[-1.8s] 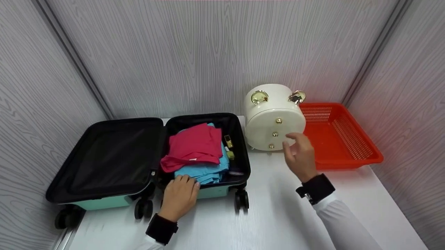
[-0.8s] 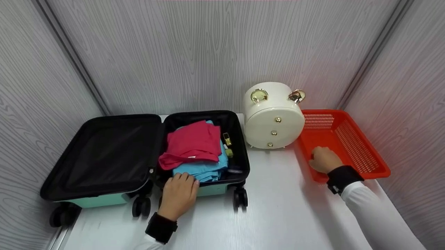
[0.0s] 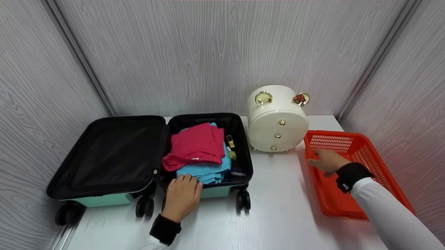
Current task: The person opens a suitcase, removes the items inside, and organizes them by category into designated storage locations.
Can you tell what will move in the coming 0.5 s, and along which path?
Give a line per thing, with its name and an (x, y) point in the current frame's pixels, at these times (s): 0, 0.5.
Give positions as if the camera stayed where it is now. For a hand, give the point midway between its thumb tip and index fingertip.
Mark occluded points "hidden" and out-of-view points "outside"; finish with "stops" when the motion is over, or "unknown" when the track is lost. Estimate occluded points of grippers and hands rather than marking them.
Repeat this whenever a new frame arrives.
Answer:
red plastic basket: (352, 174) (354, 183)
right hand: (307, 158) (310, 172)

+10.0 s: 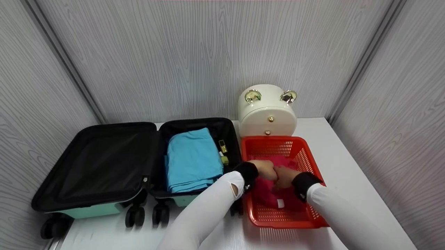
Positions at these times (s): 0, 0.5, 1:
left hand: (268, 174) (267, 164) (230, 134)
right hand: (268, 176) (268, 177) (249, 147)

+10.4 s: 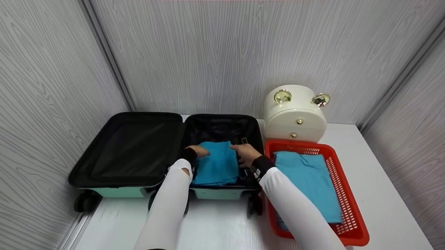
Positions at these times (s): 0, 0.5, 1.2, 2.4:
folded dark turquoise cloth: (216, 164) (216, 163) (216, 162) (233, 127)
left hand: (205, 149) (200, 151) (201, 147) (228, 107)
right hand: (231, 143) (232, 144) (224, 148) (242, 122)

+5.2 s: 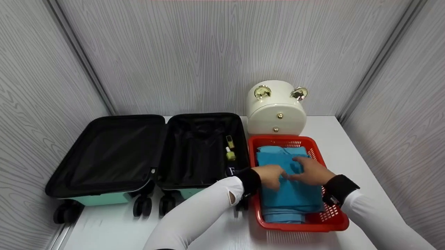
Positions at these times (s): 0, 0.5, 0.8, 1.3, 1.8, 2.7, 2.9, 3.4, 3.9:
red plastic basket: (293, 183) (293, 183) (293, 183) (293, 183) (293, 182) (307, 185) (320, 187) (344, 180) (356, 167)
left hand: (279, 179) (283, 184) (281, 173) (248, 162) (236, 178) stops
right hand: (287, 164) (283, 177) (280, 173) (256, 175) (247, 182) (264, 187) (277, 190) (308, 186) (324, 172)

